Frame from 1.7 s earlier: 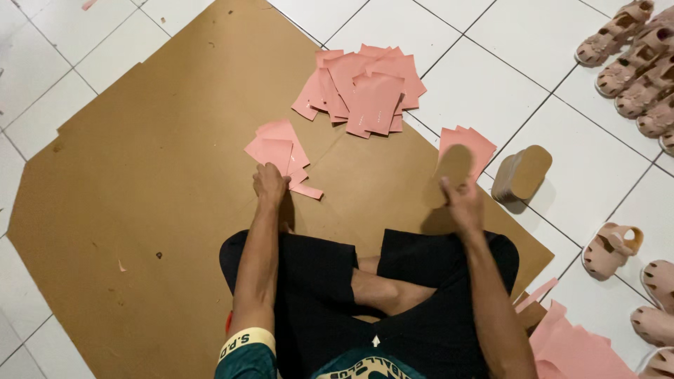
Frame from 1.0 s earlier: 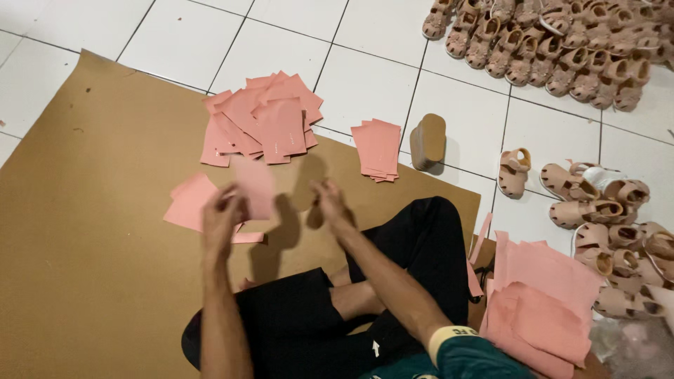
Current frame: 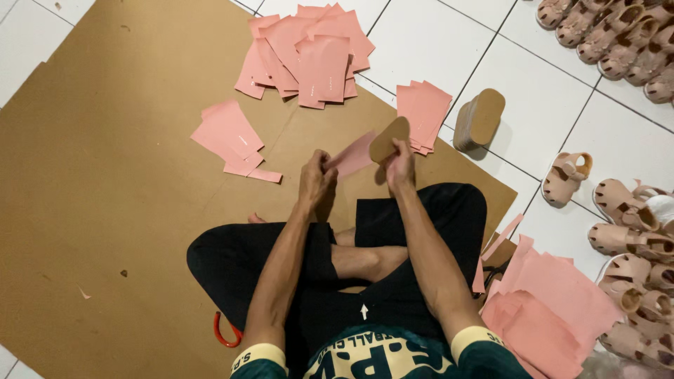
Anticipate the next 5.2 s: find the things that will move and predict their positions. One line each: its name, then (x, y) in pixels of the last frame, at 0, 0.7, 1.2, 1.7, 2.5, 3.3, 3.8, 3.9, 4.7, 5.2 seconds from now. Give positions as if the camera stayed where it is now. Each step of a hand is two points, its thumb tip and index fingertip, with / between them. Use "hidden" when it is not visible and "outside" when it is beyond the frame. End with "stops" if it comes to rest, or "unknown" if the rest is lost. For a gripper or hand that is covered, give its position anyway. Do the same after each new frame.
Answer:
pink material sheet: (353, 156) (341, 158) (343, 155) (339, 157) (346, 146) stops
brown oval insole: (389, 140) (369, 143) (367, 146) (365, 150) (387, 139) (348, 145) stops
left hand: (335, 168)/(329, 158) (302, 150)/(309, 154) (335, 174)/(321, 160) (330, 178)/(312, 154) (324, 165)/(316, 143) (325, 187)/(327, 165) stops
right hand: (396, 130)/(392, 128) (373, 133)/(360, 129) (373, 133)/(365, 126) (369, 137)/(363, 133) (397, 134)/(395, 133) (351, 146)/(355, 142) (352, 148)/(355, 145) (352, 147)/(356, 145) (353, 148)/(357, 144) (356, 145)/(367, 137)

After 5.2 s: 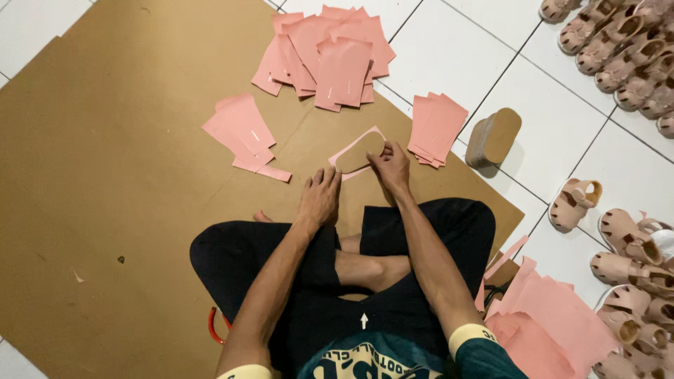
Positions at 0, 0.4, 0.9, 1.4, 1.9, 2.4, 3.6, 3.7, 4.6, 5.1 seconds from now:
pink material sheet: (356, 154) (356, 154) (356, 154) (359, 143) (370, 112) (371, 93) (356, 185) (351, 199) (366, 201) (383, 137)
left hand: (333, 192)/(338, 169) (332, 197)/(336, 170) (333, 194)/(338, 170) (343, 167)/(341, 162) (328, 141)/(342, 132) (348, 158)/(348, 144) (353, 184)/(350, 155) (342, 175)/(341, 146) (360, 187)/(358, 162) (322, 174)/(324, 153)
right hand: (368, 151)/(379, 144) (380, 144)/(385, 148) (379, 146)/(396, 141) (400, 129)/(397, 127) (387, 145)/(384, 137) (383, 137)/(384, 133) (386, 152)/(385, 139) (380, 164)/(379, 153) (371, 164)/(391, 142) (405, 147)/(413, 130)

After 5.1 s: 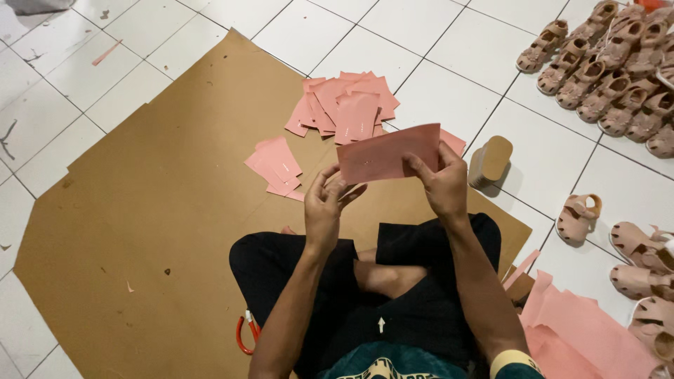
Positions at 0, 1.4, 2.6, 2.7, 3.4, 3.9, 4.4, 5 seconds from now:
pink material sheet: (389, 154) (365, 126) (375, 119) (375, 120) (375, 121) (380, 121) (381, 148) (373, 173)
left hand: (341, 182)/(342, 168) (357, 176)/(359, 165) (364, 173)/(371, 164) (364, 172)/(370, 162) (361, 172)/(363, 165) (364, 173)/(367, 168) (360, 186)/(366, 184) (368, 227)/(365, 198)
right hand: (405, 158)/(413, 148) (388, 91)/(390, 83) (396, 84)/(399, 79) (395, 85)/(399, 78) (397, 82)/(401, 76) (401, 82)/(406, 79) (404, 111)/(414, 107) (342, 219)/(351, 189)

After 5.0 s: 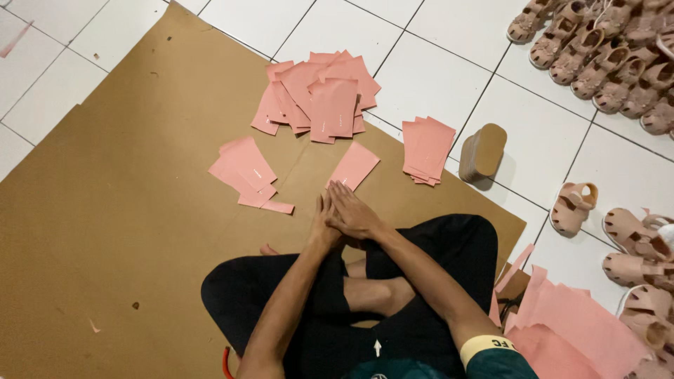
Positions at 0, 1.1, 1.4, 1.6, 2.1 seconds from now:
pink material sheet: (354, 167) (343, 168) (350, 177) stops
left hand: (352, 223)/(347, 192) (348, 193)/(336, 170) (339, 208)/(331, 185) (340, 220)/(334, 194) (339, 215)/(327, 192)
right hand: (324, 220)/(331, 185) (405, 174)/(402, 165) (335, 217)/(347, 181) (316, 229)/(322, 189) (347, 191)/(367, 156)

